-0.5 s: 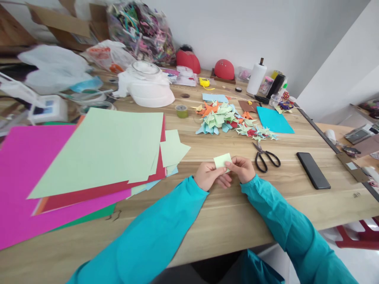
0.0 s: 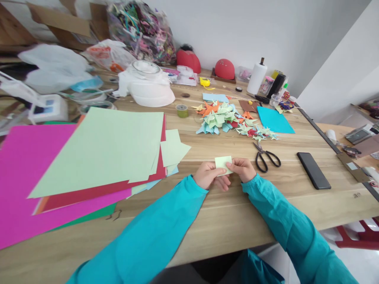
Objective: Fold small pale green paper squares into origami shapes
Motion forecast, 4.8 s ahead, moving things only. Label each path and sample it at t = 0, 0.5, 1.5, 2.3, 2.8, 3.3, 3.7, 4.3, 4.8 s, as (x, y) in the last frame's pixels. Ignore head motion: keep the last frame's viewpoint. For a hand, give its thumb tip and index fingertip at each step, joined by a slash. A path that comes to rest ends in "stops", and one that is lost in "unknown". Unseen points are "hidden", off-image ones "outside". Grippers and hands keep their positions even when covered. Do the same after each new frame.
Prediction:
small folded pale green paper: (223, 164) (226, 167) (231, 162) (233, 158) (229, 164) (229, 166) (229, 167) (222, 160) (225, 165)
left hand: (230, 171)/(228, 175) (231, 176)/(230, 181) (228, 172)/(228, 179) (228, 165)/(226, 169) (221, 159)/(222, 162) (226, 164)/(226, 168) (224, 163)/(222, 170) (219, 156)/(216, 161) (222, 163)/(218, 164)
right hand: (226, 164)/(230, 171) (224, 170)/(229, 180) (230, 161)/(237, 171) (231, 159)/(230, 165) (225, 170)/(225, 176) (221, 170)/(223, 174) (224, 171)/(223, 176) (226, 173)/(220, 174) (221, 169)/(222, 175)

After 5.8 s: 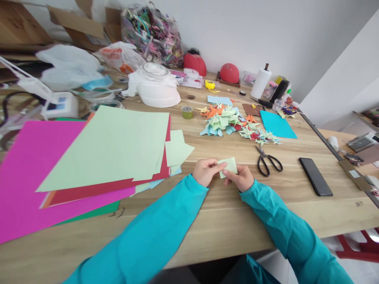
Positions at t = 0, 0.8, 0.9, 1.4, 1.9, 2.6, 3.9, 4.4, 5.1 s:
left hand: (227, 165)/(221, 172) (223, 160)/(222, 166) (222, 158)/(222, 166) (226, 160)/(223, 164) (228, 164)/(227, 158) (228, 164)/(226, 158) (230, 167)/(227, 165) (231, 168)/(230, 166) (226, 166)/(230, 161)
right hand: (223, 172)/(225, 179) (222, 174)/(226, 182) (223, 172)/(226, 181) (230, 165)/(231, 156) (232, 165)/(234, 154) (232, 164)/(232, 155) (223, 176)/(223, 174) (224, 175)/(228, 170) (226, 172)/(227, 168)

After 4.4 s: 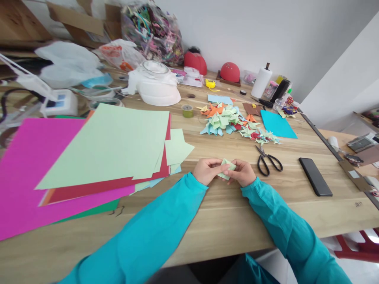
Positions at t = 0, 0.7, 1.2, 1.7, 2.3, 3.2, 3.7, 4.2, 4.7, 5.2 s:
left hand: (231, 167)/(231, 165) (226, 166)/(230, 160) (231, 168)/(229, 168) (229, 166)/(229, 166) (229, 164)/(231, 162) (224, 160)/(226, 160) (224, 160)/(224, 161) (226, 161)/(223, 169) (228, 165)/(228, 169) (227, 162)/(226, 172)
right hand: (224, 174)/(228, 169) (226, 171)/(227, 167) (222, 177)/(226, 172) (223, 175)/(225, 174) (224, 171)/(226, 170) (227, 169)/(225, 160) (229, 169)/(224, 169) (230, 168)/(226, 168) (225, 171)/(224, 172) (223, 174)/(226, 175)

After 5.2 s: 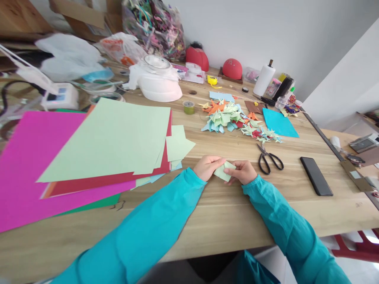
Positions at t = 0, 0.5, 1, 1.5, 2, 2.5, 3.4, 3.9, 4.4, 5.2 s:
left hand: (228, 159)/(226, 169) (230, 165)/(226, 171) (229, 164)/(225, 171) (229, 164)/(222, 171) (229, 165)/(223, 171) (230, 165)/(224, 172) (230, 169)/(226, 171) stops
right hand: (224, 172)/(227, 172) (224, 173)/(227, 173) (226, 170)/(226, 172) (225, 169)/(226, 173) (224, 171)/(226, 173) (225, 171)/(226, 174) (225, 173)/(227, 175) (225, 174)/(228, 177) (227, 171)/(228, 174) (228, 163)/(231, 169)

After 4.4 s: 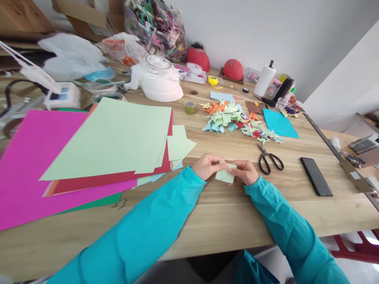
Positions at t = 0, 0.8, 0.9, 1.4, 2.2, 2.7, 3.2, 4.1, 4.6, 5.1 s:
small folded pale green paper: (226, 174) (230, 171) (231, 171) (235, 167) (237, 165) (236, 166) (237, 162) (236, 167) (233, 170) (232, 170)
left hand: (231, 167)/(228, 170) (229, 168)/(228, 175) (229, 169)/(228, 175) (230, 169)/(229, 173) (226, 169)/(231, 170) (234, 170)/(231, 173) stops
right hand: (227, 171)/(229, 173) (229, 163)/(231, 169) (230, 163)/(232, 169) (235, 159)/(237, 166) (238, 156)/(240, 163) (234, 160)/(237, 166) (231, 162)/(232, 164) (235, 160)/(235, 160) (233, 163)/(233, 165) (232, 162)/(232, 163)

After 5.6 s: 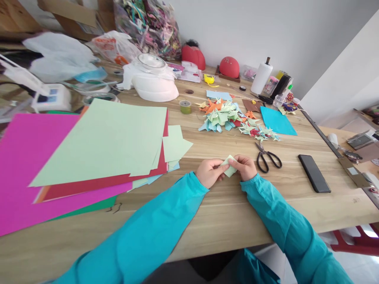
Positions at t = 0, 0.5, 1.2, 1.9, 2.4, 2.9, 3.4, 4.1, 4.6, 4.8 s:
small folded pale green paper: (229, 166) (225, 165) (224, 171) (223, 174) (221, 170) (223, 170) (230, 170) (233, 166) stops
left hand: (232, 166)/(230, 171) (226, 159)/(225, 163) (225, 159)/(220, 171) (227, 161)/(223, 170) (225, 157)/(223, 165) (228, 163)/(224, 167) (229, 168)/(225, 175) (225, 168)/(225, 173) (231, 166)/(228, 172) (232, 168)/(230, 173)
right hand: (229, 161)/(231, 165) (230, 161)/(232, 166) (219, 178)/(223, 177) (223, 168)/(226, 177) (226, 171)/(225, 173) (227, 166)/(228, 171) (228, 163)/(231, 166) (233, 158)/(234, 162) (229, 163)/(231, 163) (229, 164)/(231, 163)

